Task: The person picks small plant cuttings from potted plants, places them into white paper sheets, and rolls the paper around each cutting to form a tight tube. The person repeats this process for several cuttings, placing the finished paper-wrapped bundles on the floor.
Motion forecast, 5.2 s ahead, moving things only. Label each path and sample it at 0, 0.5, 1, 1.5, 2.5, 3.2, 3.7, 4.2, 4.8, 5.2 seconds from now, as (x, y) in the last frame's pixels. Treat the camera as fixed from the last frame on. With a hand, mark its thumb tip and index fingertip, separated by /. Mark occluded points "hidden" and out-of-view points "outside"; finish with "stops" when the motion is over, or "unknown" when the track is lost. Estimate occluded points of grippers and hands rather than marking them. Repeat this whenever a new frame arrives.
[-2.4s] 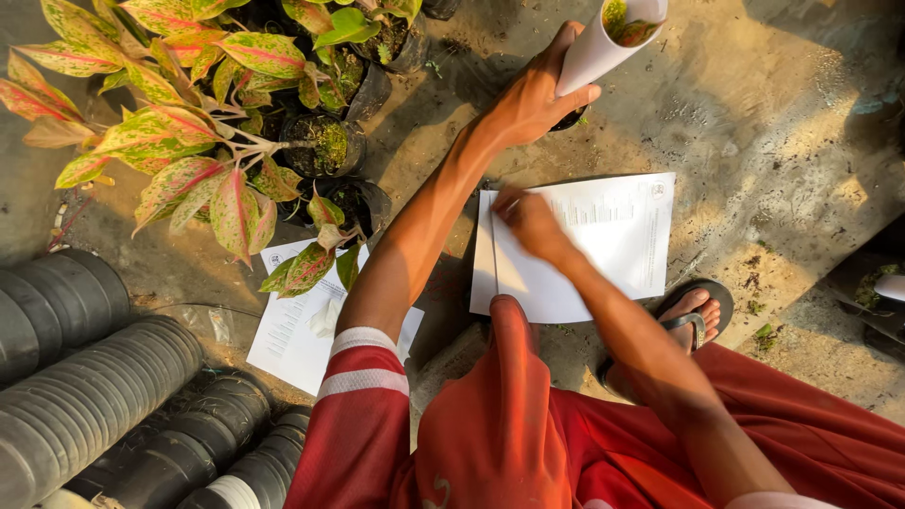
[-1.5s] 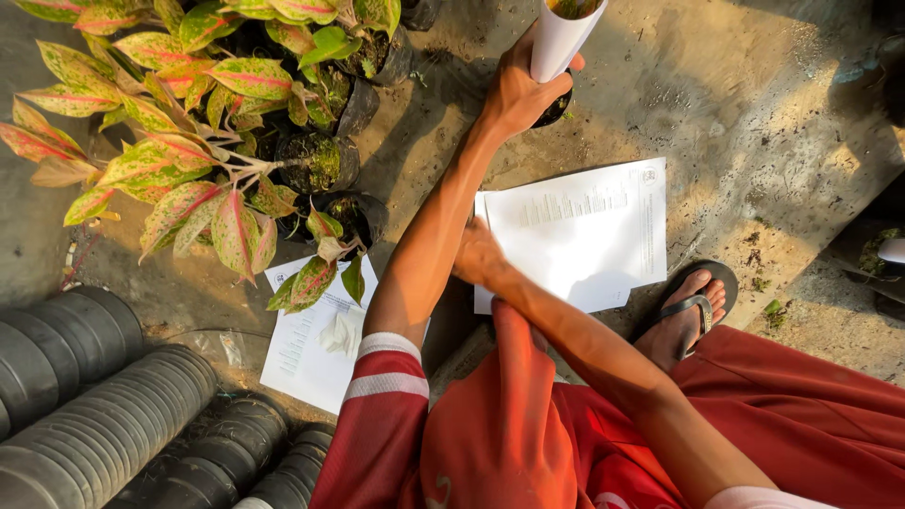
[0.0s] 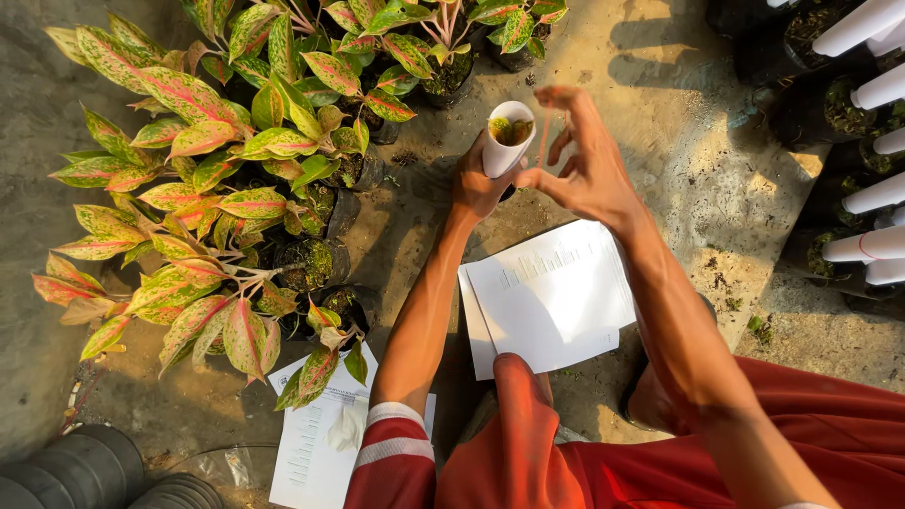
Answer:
potted plant wrapped in a white paper tube: (505, 146) (492, 154) (499, 153) (500, 150) (762, 99) stops
small green-leaved plant in a black pot: hidden hidden hidden hidden (331, 155) (408, 150) (472, 188) (477, 176) (474, 165) (476, 180)
left hand: (519, 161)/(505, 139) (519, 168)/(503, 143) (517, 168)/(472, 119) (505, 195)/(456, 144) (341, 176)/(348, 177) (418, 205)/(430, 210) (460, 218)/(470, 226) (469, 208)/(441, 178) (461, 182)/(448, 153) (468, 201)/(447, 180)
right hand: (515, 181)/(542, 107) (488, 179)/(498, 106) (477, 188)/(492, 137) (516, 179)/(529, 180) (764, 117)/(750, 128) (576, 179)/(577, 183) (543, 202)/(542, 208) (522, 192)/(517, 186) (494, 169)/(489, 157) (489, 181)/(486, 170)

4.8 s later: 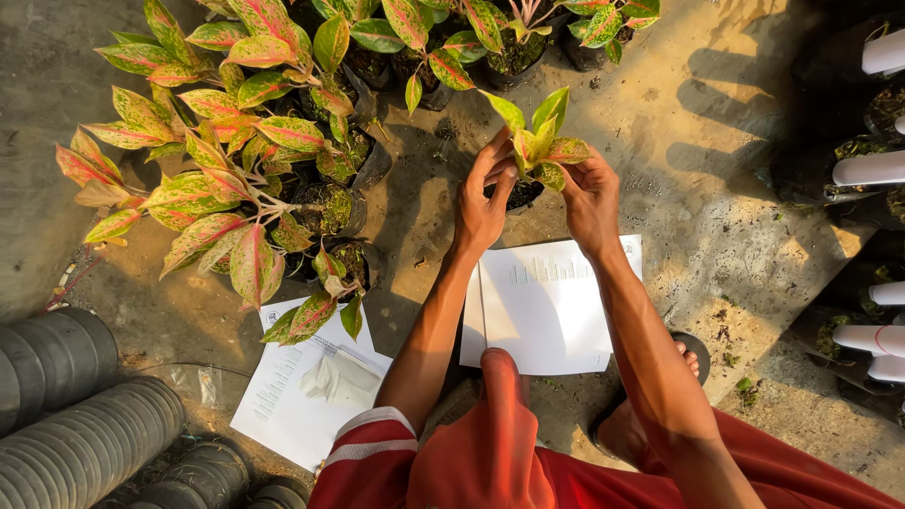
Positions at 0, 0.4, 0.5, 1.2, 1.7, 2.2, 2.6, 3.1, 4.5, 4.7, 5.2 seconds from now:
small green-leaved plant in a black pot: (530, 156) (528, 171) (528, 170) (531, 174) (532, 172) (530, 174) (529, 171) (528, 173) (526, 169) (528, 168) (533, 182)
left hand: (512, 169)/(507, 136) (514, 190)/(499, 163) (515, 189)/(507, 165) (521, 174)/(523, 164) (527, 170)/(527, 157) (530, 175)/(529, 156) (528, 172)/(526, 161) (521, 166)/(501, 142) (521, 171)/(521, 161) (523, 172)/(521, 162) (529, 191)/(529, 174)
right hand: (551, 165)/(548, 151) (542, 176)/(541, 163) (540, 178)/(540, 165) (544, 182)/(537, 166) (542, 186)/(543, 170) (539, 185)/(536, 173) (541, 182)/(546, 170) (538, 177)/(549, 172) (555, 159)/(548, 146) (559, 165)/(563, 147) (546, 195)/(545, 183)

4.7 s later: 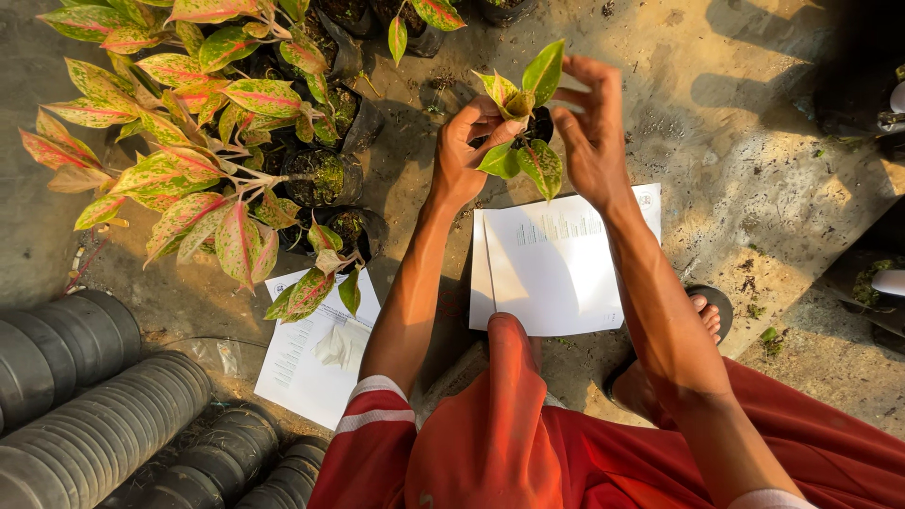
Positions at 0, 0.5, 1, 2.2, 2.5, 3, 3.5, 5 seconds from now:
white printed paper sheet: (564, 260) (564, 260) (564, 260) (564, 260) (564, 260) (564, 260) (573, 263) (642, 108)
left hand: (517, 126)/(515, 114) (526, 147)/(525, 127) (528, 141)/(524, 112) (515, 161)/(489, 128) (518, 130)/(509, 111) (536, 124)/(531, 109) (532, 125)/(526, 112) (524, 149)/(521, 132)
right hand: (558, 115)/(562, 93) (544, 150)/(543, 137) (538, 132)/(544, 125) (537, 111)/(546, 105) (535, 120)/(542, 112) (568, 146)/(573, 121) (582, 234)/(581, 212) (730, 80)/(723, 94)

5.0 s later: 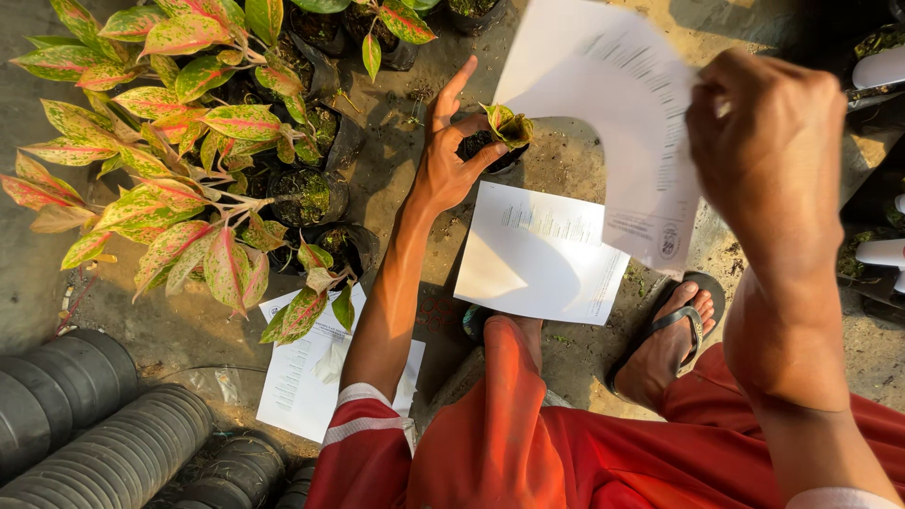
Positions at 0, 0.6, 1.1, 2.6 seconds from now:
small green-leaved plant in a black pot: (502, 136) (509, 134) (513, 121) (493, 135)
white printed paper sheet: (622, 106) (608, 171) (569, 175) (597, 148)
left hand: (508, 151)/(504, 133) (514, 149)/(506, 135) (515, 128)/(508, 112) (500, 141)/(500, 125)
right hand: (709, 73)/(703, 87) (645, 114)/(651, 116) (600, 153)/(592, 111) (511, 139)/(505, 141)

